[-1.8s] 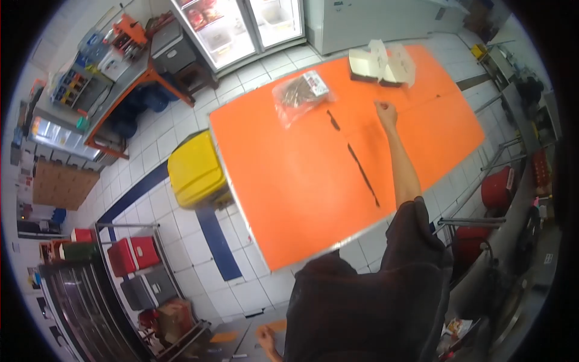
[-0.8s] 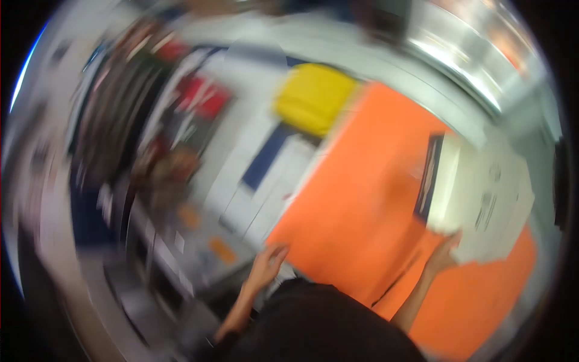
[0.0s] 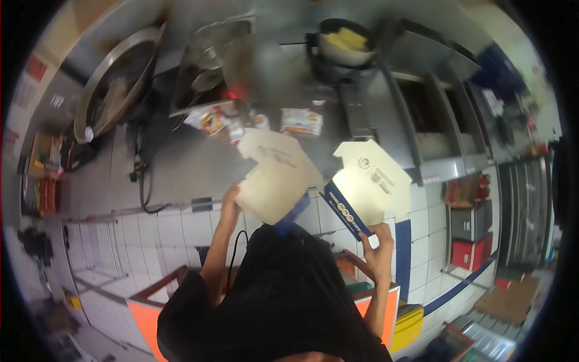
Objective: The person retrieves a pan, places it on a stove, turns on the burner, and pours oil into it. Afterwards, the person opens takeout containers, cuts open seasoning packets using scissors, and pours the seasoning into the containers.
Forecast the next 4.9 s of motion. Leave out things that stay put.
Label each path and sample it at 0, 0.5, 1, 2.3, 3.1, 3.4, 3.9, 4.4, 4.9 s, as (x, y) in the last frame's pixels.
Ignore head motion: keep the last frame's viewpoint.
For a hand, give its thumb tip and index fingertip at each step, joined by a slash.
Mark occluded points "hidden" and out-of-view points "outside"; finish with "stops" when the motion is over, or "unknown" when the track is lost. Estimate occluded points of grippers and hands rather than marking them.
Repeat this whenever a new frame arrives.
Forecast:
white paper takeout box: (276, 179) (171, 171) (165, 150) (168, 158) stops
white paper takeout box: (366, 188) (230, 172) (224, 157) stops
silver foil seasoning packets: hidden hidden hidden hidden (285, 120) (288, 121) (279, 148) (173, 191) (108, 266)
left hand: (239, 188)/(249, 182) (154, 197)/(157, 192) (155, 174)/(152, 172) (207, 120)/(214, 115) (218, 107)/(213, 102) (282, 115)/(280, 101) (278, 140)/(276, 138) (175, 192)/(171, 188) (105, 273)/(108, 266)
right hand: (363, 235)/(368, 230) (261, 203)/(257, 200) (267, 166)/(266, 165) (255, 135)/(259, 133) (293, 127)/(293, 123) (310, 128)/(308, 117) (292, 143)/(290, 147) (178, 186)/(180, 191) (101, 258)/(108, 258)

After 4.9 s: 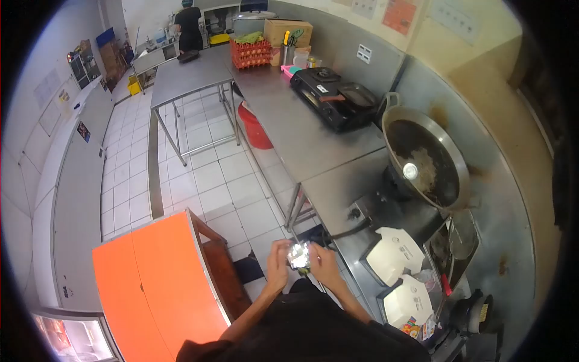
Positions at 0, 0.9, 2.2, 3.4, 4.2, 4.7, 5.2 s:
silver foil seasoning packets: (299, 255) (258, 119) (267, 81) stops
scissors with reddish-gray handles: hidden hidden hidden (280, 6) (283, 21) stops
left hand: (283, 248)/(287, 244) (262, 117)/(260, 119) (294, 41)/(295, 41) (292, 18)/(291, 22) (294, 37)/(295, 37) (286, 35)/(289, 35) (287, 34)/(290, 34)
right hand: (313, 249)/(310, 254) (268, 113)/(265, 118) (276, 78)/(269, 83) (276, 79)/(270, 85) stops

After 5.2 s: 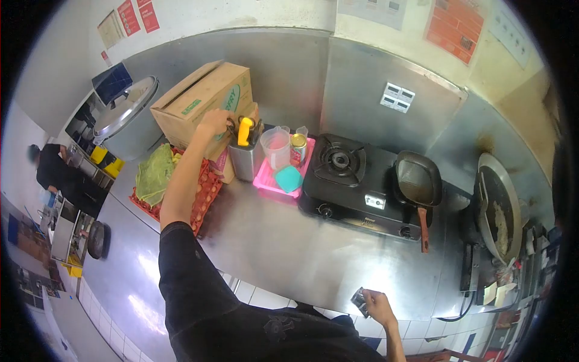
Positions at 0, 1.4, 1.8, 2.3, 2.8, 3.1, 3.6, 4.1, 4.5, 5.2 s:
silver foil seasoning packets: (361, 301) (355, 302) (384, 293) (432, 341) outside outside hidden (518, 324) (521, 308) (515, 301)
black-handled scissors: (232, 129) (210, 103) (344, 225) (445, 325) (477, 350) (488, 350) (508, 340) (518, 317) (519, 301) (514, 299)
left hand: (229, 124)/(232, 120) (197, 94)/(202, 86) (308, 194)/(305, 185) (447, 333)/(442, 333) (475, 359)/(475, 355) (486, 356)/(490, 352) unknown
right hand: (365, 291)/(364, 296) (358, 290)/(358, 296) (389, 287)/(386, 291) (434, 345)/(429, 344) outside outside unknown

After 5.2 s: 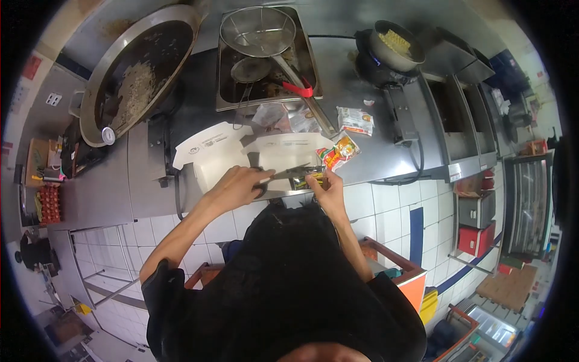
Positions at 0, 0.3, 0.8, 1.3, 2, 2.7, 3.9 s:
silver foil seasoning packets: (309, 178) (315, 177) (333, 169) (354, 161) (356, 157) (350, 154) (348, 148)
black-handled scissors: (276, 176) (281, 177) (305, 169) (328, 167) hidden hidden (335, 152)
left hand: (259, 190)/(272, 173) (271, 188)/(286, 171) (304, 179)/(315, 162) (339, 170)/(345, 158) (353, 166)/(352, 156) (357, 162)/(351, 151) (352, 162)/(347, 152)
right hand: (309, 178)/(309, 177) (317, 176)/(316, 173) (335, 168)/(335, 162) (357, 161)/(354, 157) (361, 155)/(358, 152) (356, 153)/(353, 149) (352, 148)/(350, 146)

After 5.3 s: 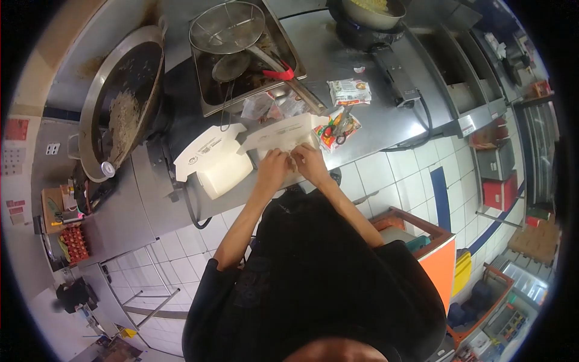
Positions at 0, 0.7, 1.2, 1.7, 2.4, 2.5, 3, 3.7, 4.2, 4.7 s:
left hand: (285, 161)/(286, 157) (287, 163)/(285, 161) (287, 159)/(286, 159) (286, 162)/(288, 155) (284, 155)/(286, 149) (283, 153)/(284, 146) (285, 157)/(285, 153) (282, 153)/(284, 148) (292, 152)/(289, 148) (294, 151)/(292, 149)
right hand: (296, 156)/(294, 153) (296, 156)/(293, 152) (297, 155)/(296, 154) (297, 153)/(296, 151) (296, 152)/(295, 150) (296, 153)/(295, 150) (296, 157)/(291, 152) (311, 149)/(309, 141) (340, 136)/(343, 139) (346, 130)/(347, 134)

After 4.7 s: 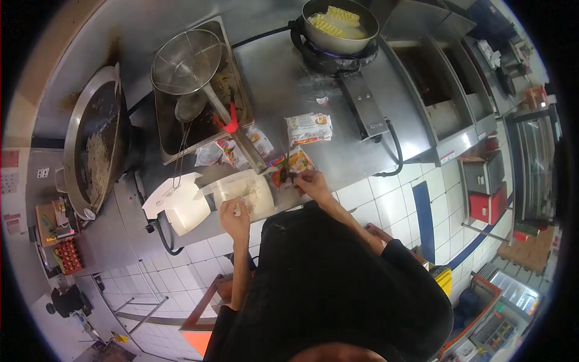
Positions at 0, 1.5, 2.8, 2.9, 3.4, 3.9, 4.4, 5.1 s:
black-handled scissors: (288, 169) (337, 161) (344, 161) stops
white noodle wrapper: (253, 145) (253, 145) (253, 145) (253, 145) (253, 145) (251, 145) (266, 141) (258, 146)
right hand: (295, 179)/(296, 182) (348, 170)/(345, 171) (323, 147)/(327, 139) (319, 149)/(319, 139) (314, 153)/(312, 149) (263, 148)/(269, 139) (275, 139)/(278, 134) (270, 157)/(272, 147)

